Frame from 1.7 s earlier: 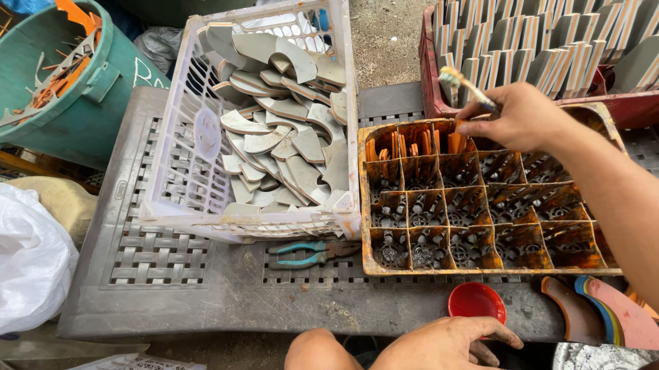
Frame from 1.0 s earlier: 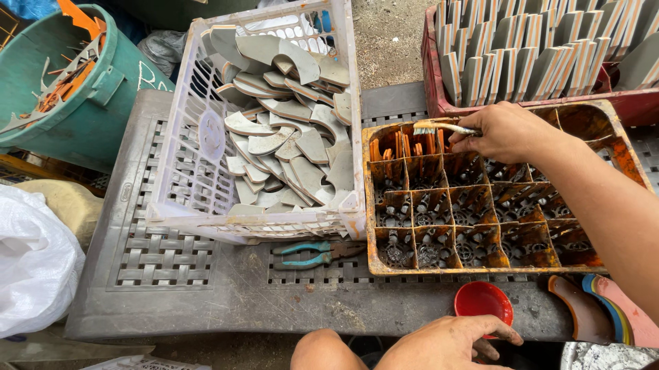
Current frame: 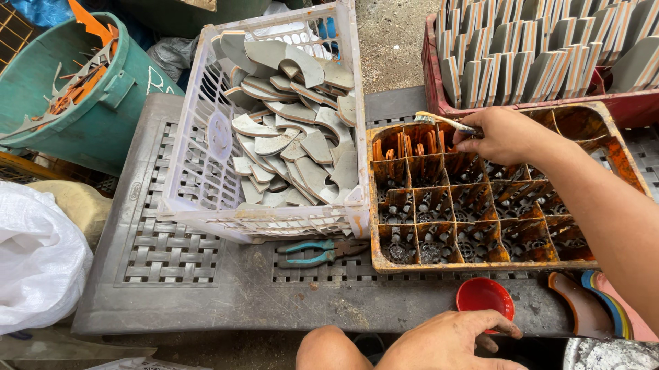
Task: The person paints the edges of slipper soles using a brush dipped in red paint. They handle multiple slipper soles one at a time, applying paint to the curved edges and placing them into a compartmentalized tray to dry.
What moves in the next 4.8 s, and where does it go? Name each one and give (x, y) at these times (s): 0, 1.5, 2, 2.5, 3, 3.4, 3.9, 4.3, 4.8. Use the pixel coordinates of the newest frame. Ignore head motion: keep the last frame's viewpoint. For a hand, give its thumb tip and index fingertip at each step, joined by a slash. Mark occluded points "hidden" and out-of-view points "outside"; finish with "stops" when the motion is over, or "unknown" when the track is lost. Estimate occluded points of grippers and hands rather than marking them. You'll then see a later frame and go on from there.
toothbrush with blue and white handle: (453, 123) (449, 133) (451, 131) (457, 118) (566, 296) (536, 295) outside (614, 247) (579, 272)
pair of curved orange sole pieces: (455, 144) (452, 146) (456, 146) (459, 147) (470, 134) stops
pair of curved orange sole pieces: (583, 306) (583, 306) (583, 306) (583, 306) (566, 282) (590, 289) (559, 333) (509, 270) (507, 280)
left hand: outside/(512, 340) outside/(513, 340) outside/(509, 339) outside/(511, 342) outside outside (532, 345)/(548, 335) (484, 293)/(484, 277) (504, 298)/(490, 287)
right hand: (462, 151)/(462, 144) (463, 150)/(455, 143) (462, 150)/(460, 143) (461, 144)/(462, 132) (566, 322)/(574, 298) (572, 301)/(567, 285) (575, 309)/(595, 302) (542, 261)/(533, 255) (522, 290)/(520, 244)

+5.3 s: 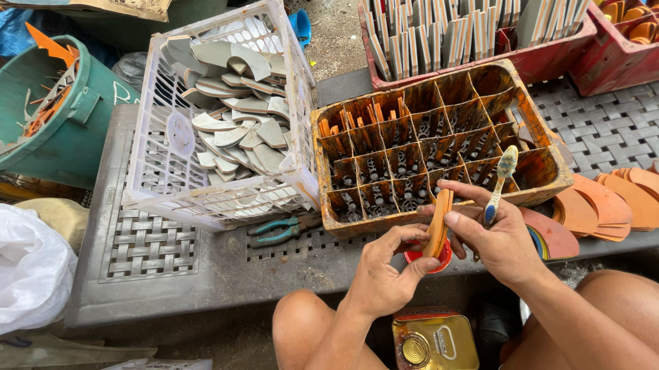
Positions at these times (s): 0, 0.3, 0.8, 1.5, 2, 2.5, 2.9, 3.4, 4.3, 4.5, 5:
toothbrush with blue and white handle: (498, 189) (465, 188) (437, 254) (445, 279) (512, 222) (460, 195) (464, 192) (449, 230) (441, 245) (464, 200) (466, 226)
pair of curved orange sole pieces: (440, 225) (416, 211) (348, 194) (352, 197) (371, 202) (404, 221) (411, 223) (415, 227) (411, 218) (410, 221) (419, 229)
left hand: (438, 262)/(426, 236) (421, 250)/(408, 224) (357, 222)/(347, 204) (359, 220)/(350, 204) (366, 225)/(365, 205) (392, 247)/(396, 217) (393, 254)/(398, 217) (397, 259)/(403, 221) (415, 249)/(391, 216) (415, 247)/(390, 219) (423, 257)/(397, 224)
right hand: (452, 214)/(443, 185) (452, 219)/(456, 182) (464, 270)/(434, 244) (460, 296)/(447, 274) (529, 228)/(510, 213) (459, 214)/(453, 193) (470, 212)/(461, 191) (470, 234)/(459, 214) (465, 256)/(443, 236) (487, 223)/(468, 205) (491, 230)/(474, 212)

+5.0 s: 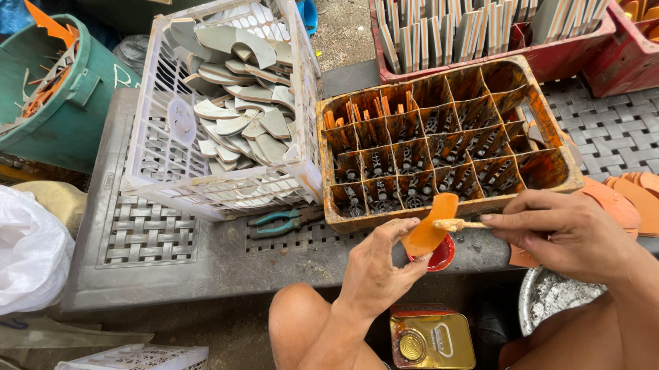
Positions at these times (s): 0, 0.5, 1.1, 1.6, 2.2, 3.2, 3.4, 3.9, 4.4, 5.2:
toothbrush with blue and white handle: (479, 225) (507, 183) (480, 270) (522, 252) (474, 236) (474, 237) (518, 192) (469, 226) (472, 236) (475, 242)
pair of curved orange sole pieces: (430, 227) (433, 231) (438, 273) (434, 236) (431, 241) (433, 251) (434, 246) (430, 224) (437, 233) (434, 236)
left hand: (433, 256)/(408, 221) (430, 260)/(409, 226) (429, 294)/(425, 246) (439, 266)/(444, 226) (419, 257)/(450, 249) (418, 273)/(452, 259) (424, 272)/(452, 253) (432, 247)/(415, 220) (431, 256)/(418, 227) (431, 260)/(417, 232)
right hand: (505, 231)/(488, 210) (519, 208)/(506, 185) (494, 278)/(475, 261) (458, 269)/(487, 253) (492, 244)/(478, 227) (491, 239)/(482, 222) (516, 200)/(518, 181) (479, 239)/(483, 221) (484, 244)/(486, 226) (490, 233)/(490, 213)

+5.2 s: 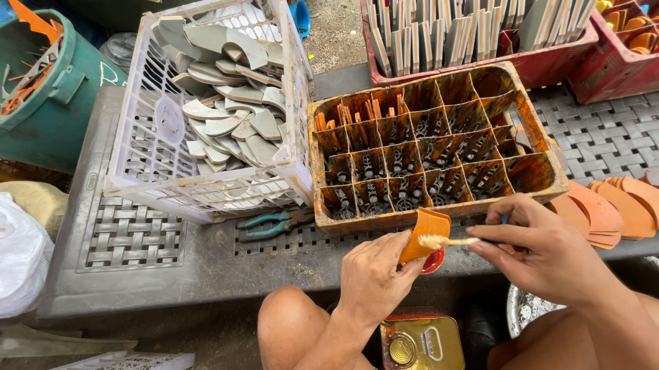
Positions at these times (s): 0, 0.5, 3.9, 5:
toothbrush with blue and white handle: (465, 242) (485, 260) (499, 86) (471, 235)
pair of curved orange sole pieces: (426, 235) (401, 226) (401, 101) (401, 101)
left hand: (422, 259)/(409, 231) (399, 246)/(416, 221) (455, 307)/(471, 295) outside/(463, 346)
right hand: (480, 232)/(480, 212) (434, 276)/(448, 254) (464, 129)/(469, 124) (486, 245)/(491, 226)

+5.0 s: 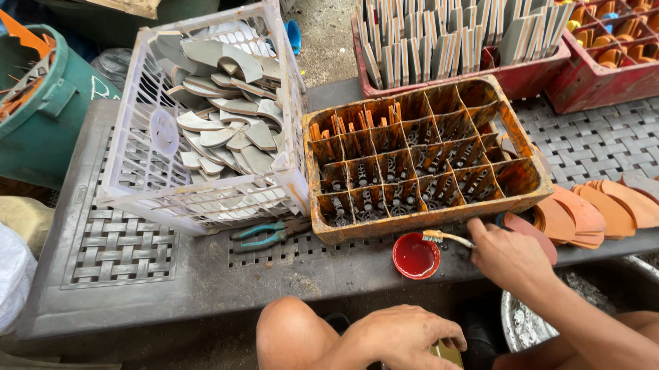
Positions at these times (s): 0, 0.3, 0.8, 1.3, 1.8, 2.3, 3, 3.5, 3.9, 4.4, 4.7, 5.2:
toothbrush with blue and white handle: (461, 241) (510, 250) (503, 248) (559, 252) (561, 233) (534, 227) (505, 218) (439, 268) (436, 278) (430, 293) (507, 221) (463, 192)
pair of curved orange sole pieces: (492, 226) (493, 231) (479, 231) (484, 259) (483, 258) (478, 253) (416, 217) (374, 202) (376, 204) (369, 201) (369, 204) (419, 224)
left hand: outside/(459, 350) outside/(455, 347) outside/(450, 346) (469, 270)/(466, 260) (452, 261)/(463, 262) (491, 296)/(469, 260) (421, 258)/(405, 244) (382, 238)/(367, 227) (387, 240)/(370, 225) (379, 235)/(364, 219) (365, 229)/(359, 207) (401, 254)/(409, 222)
right hand: (476, 251)/(480, 232) (493, 254)/(492, 223) (511, 253)/(490, 224) (517, 258)/(503, 237) (503, 241)/(498, 223) (482, 248)/(475, 218) (502, 237)/(513, 220) (458, 280)/(442, 261) (448, 292)/(446, 271) (460, 294)/(452, 291) (524, 233)/(513, 221) (470, 216)/(468, 201)

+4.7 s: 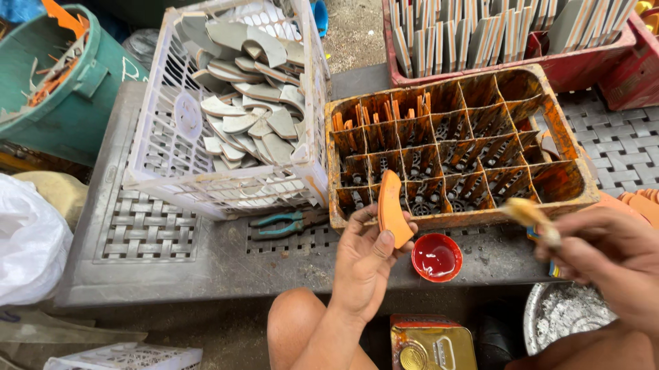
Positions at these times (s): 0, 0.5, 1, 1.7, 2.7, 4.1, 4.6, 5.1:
toothbrush with blue and white handle: (546, 232) (498, 198) (486, 237) (466, 256) (491, 247) (508, 246) (495, 255) (528, 220)
pair of curved orange sole pieces: (392, 209) (442, 235) (447, 238) (436, 229) (449, 241) (451, 249) (463, 263) (454, 256)
left hand: (386, 233)/(382, 209) (425, 264)/(435, 228) (426, 268)/(436, 232) (437, 262)/(410, 209) (443, 272)/(429, 222) (432, 257)/(463, 251) (446, 271)/(475, 265) (438, 266)/(466, 258)
right hand: (566, 246)/(553, 232) (504, 225)/(503, 209) (499, 240)/(498, 224) (498, 267)/(479, 246) (515, 244)/(510, 229) (525, 261)/(519, 246) (514, 261)/(505, 244) (535, 241)/(537, 221)

